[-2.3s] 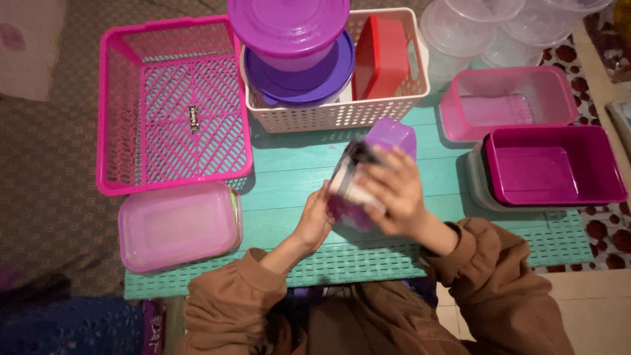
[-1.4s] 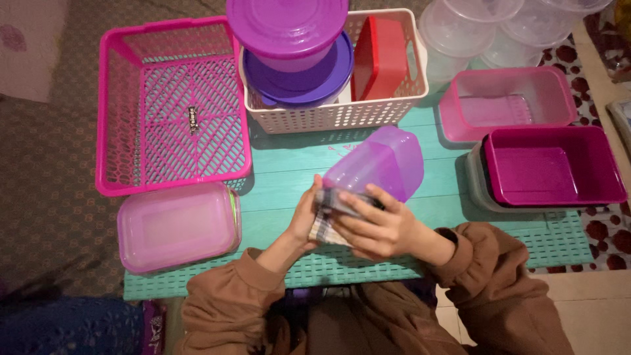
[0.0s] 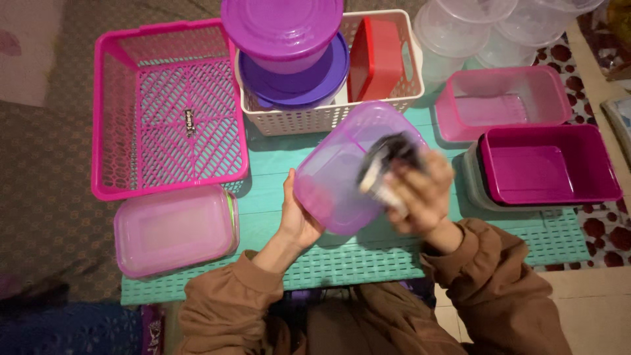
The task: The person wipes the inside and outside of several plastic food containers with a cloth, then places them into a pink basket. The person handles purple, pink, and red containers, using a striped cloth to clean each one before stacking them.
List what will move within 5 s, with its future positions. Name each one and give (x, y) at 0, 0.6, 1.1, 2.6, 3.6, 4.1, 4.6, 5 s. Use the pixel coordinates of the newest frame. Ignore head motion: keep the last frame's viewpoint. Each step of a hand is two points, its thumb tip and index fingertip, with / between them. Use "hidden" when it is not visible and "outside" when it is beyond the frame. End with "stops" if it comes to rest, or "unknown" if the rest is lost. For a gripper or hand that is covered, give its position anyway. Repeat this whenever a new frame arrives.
translucent purple divided container: (357, 168) (352, 174) (350, 190) (359, 179) (350, 180) (357, 180) (370, 169) (356, 176)
striped cloth: (387, 168) (415, 149) (408, 153) (402, 143) (378, 160) (366, 178) (353, 196) (358, 184)
left hand: (291, 171)/(328, 166) (287, 170)/(327, 165) (284, 172)/(314, 172) (307, 189)/(323, 205) (304, 192)/(326, 199) (296, 194)/(326, 203) (309, 217)/(341, 208) (295, 210)/(333, 205)
right hand: (389, 204)/(387, 175) (420, 186)/(414, 159) (428, 184)/(414, 157) (401, 179)/(400, 148) (376, 207)/(377, 158) (370, 207)/(361, 174) (365, 229)/(351, 198) (370, 218)/(362, 180)

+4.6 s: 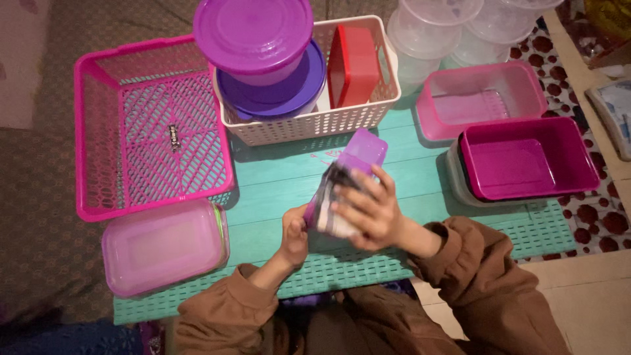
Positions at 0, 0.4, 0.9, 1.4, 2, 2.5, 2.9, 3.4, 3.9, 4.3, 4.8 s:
translucent purple divided container: (353, 173) (340, 180) (344, 170) (334, 184) (342, 172) (337, 180) (353, 177) (361, 170) (363, 168) (360, 167) (341, 170)
striped cloth: (336, 200) (341, 188) (332, 212) (372, 139) (327, 206) (344, 169) (324, 222) (333, 216) (340, 201) (329, 214) (329, 224)
left hand: (294, 223)/(328, 212) (281, 217)/(319, 210) (286, 222)/(327, 207) (269, 190)/(314, 192) (269, 192)/(318, 195) (272, 187)/(308, 204) (275, 200)/(317, 204) (288, 220)/(338, 210) (284, 215)/(338, 203) (277, 207)/(338, 204) (278, 181)/(311, 175)
right hand: (350, 233)/(335, 203) (354, 221)/(344, 185) (354, 245)/(333, 213) (372, 175)/(372, 143) (340, 223)/(323, 206) (353, 197)/(343, 172) (343, 243)/(325, 220) (347, 245)/(331, 216) (351, 237)/(339, 200) (340, 248)/(324, 220) (328, 255)/(327, 237)

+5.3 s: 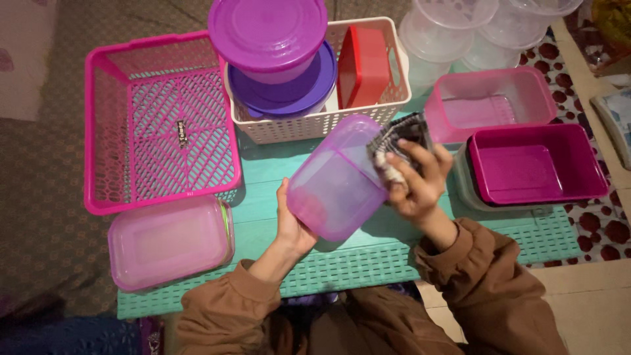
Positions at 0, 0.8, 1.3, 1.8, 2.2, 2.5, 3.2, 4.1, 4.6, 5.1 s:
translucent purple divided container: (341, 178) (339, 180) (344, 171) (348, 173) (348, 188) (352, 182) (345, 192) (353, 195) (345, 196) (338, 184)
striped cloth: (397, 147) (391, 139) (345, 178) (349, 186) (392, 146) (348, 188) (369, 172) (353, 187) (390, 147) (395, 153)
left hand: (283, 177)/(319, 170) (284, 181)/(318, 174) (287, 183)/(319, 175) (288, 185)/(319, 177) (300, 188)/(325, 186) (302, 190)/(324, 191) (302, 194)/(317, 209) (303, 207)/(325, 218) (279, 198)/(315, 203) (278, 179)/(312, 171)
right hand: (397, 180)/(392, 156) (387, 171)/(385, 148) (346, 210)/(340, 184) (352, 213)/(342, 187) (383, 177)/(385, 146) (351, 214)/(345, 189) (369, 203)/(366, 173) (360, 217)/(354, 185) (393, 173)/(389, 150) (400, 175)/(397, 146)

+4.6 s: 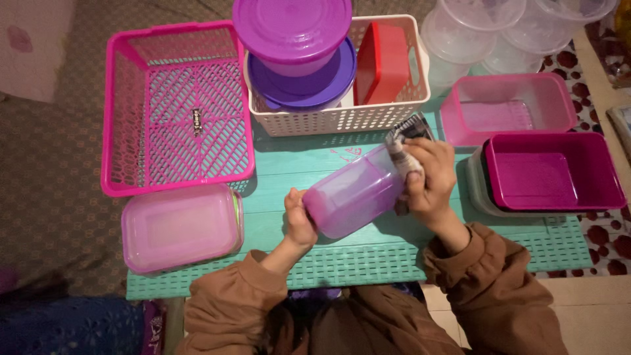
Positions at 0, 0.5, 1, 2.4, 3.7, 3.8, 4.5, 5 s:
translucent purple divided container: (357, 192) (351, 180) (355, 160) (376, 176) (352, 200) (361, 202) (367, 186) (344, 206)
striped cloth: (407, 145) (411, 151) (356, 199) (343, 228) (397, 167) (403, 167) (409, 193) (385, 201)
left hand: (289, 191)/(325, 198) (289, 173)/(324, 166) (292, 171)/(329, 164) (307, 208)/(342, 204) (321, 219)/(311, 229) (313, 215)/(303, 225) (339, 220)/(330, 205) (357, 253)/(328, 236)
right hand: (409, 171)/(405, 147) (416, 174)/(414, 144) (357, 233)/(351, 201) (337, 247)/(334, 228) (413, 184)/(400, 168) (428, 174)/(403, 168) (416, 193)/(418, 199) (397, 216)/(389, 199)

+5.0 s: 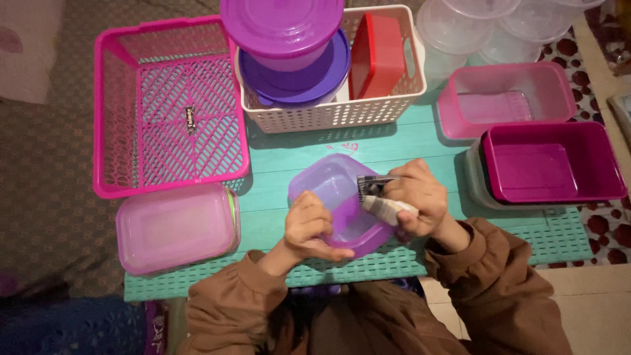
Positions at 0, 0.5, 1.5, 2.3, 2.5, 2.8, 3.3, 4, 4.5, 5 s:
translucent purple divided container: (341, 204) (364, 193) (356, 196) (361, 214) (366, 183) (352, 175) (354, 203) (364, 185) (372, 182) (364, 196)
striped cloth: (383, 198) (395, 205) (402, 186) (413, 191) (416, 181) (389, 200) (391, 214) (381, 199) (392, 206) (386, 212)
left hand: (355, 251)/(325, 234) (335, 220)/(326, 204) (312, 199)/(308, 217) (298, 183)/(301, 211) (290, 190)/(302, 176) (367, 237)/(356, 208) (330, 246)/(318, 231) (351, 225)/(335, 224) (343, 229)/(342, 225) (330, 190)/(340, 165)
right hand: (394, 213)/(387, 195) (403, 210)/(398, 206) (408, 187)/(407, 185) (430, 175)/(421, 196) (428, 173)/(426, 185) (390, 201)/(403, 204) (400, 217)/(396, 216) (383, 201)/(390, 203) (392, 218)/(402, 207) (395, 219)/(398, 215)

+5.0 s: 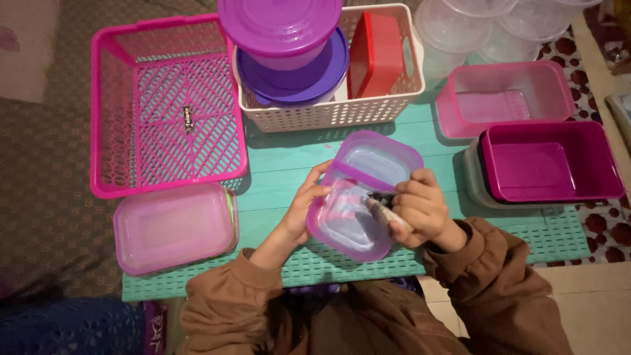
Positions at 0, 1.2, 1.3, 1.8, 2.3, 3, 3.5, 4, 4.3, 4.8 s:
translucent purple divided container: (363, 194) (369, 206) (370, 212) (395, 195) (565, 170) (579, 163) (581, 143) (547, 119) (555, 106) (565, 153)
striped cloth: (385, 211) (365, 158) stops
magenta container nested in black tray: (552, 163) (552, 163) (552, 163) (552, 163) (552, 163) (552, 163) (552, 163) (576, 171) outside outside
left hand: (330, 188)/(339, 163) (324, 204)/(342, 165) (327, 204)/(346, 170) (347, 261)/(326, 169) (480, 223)/(485, 129) (527, 210)/(523, 115) (507, 190)/(505, 91) (476, 171)/(457, 78) (478, 170)/(456, 74) (499, 196)/(494, 128)
right hand: (393, 217)/(397, 213) (423, 135)/(396, 129) (407, 156)/(388, 142) (457, 163)/(451, 143) outside outside outside (611, 159)/(607, 156) outside outside

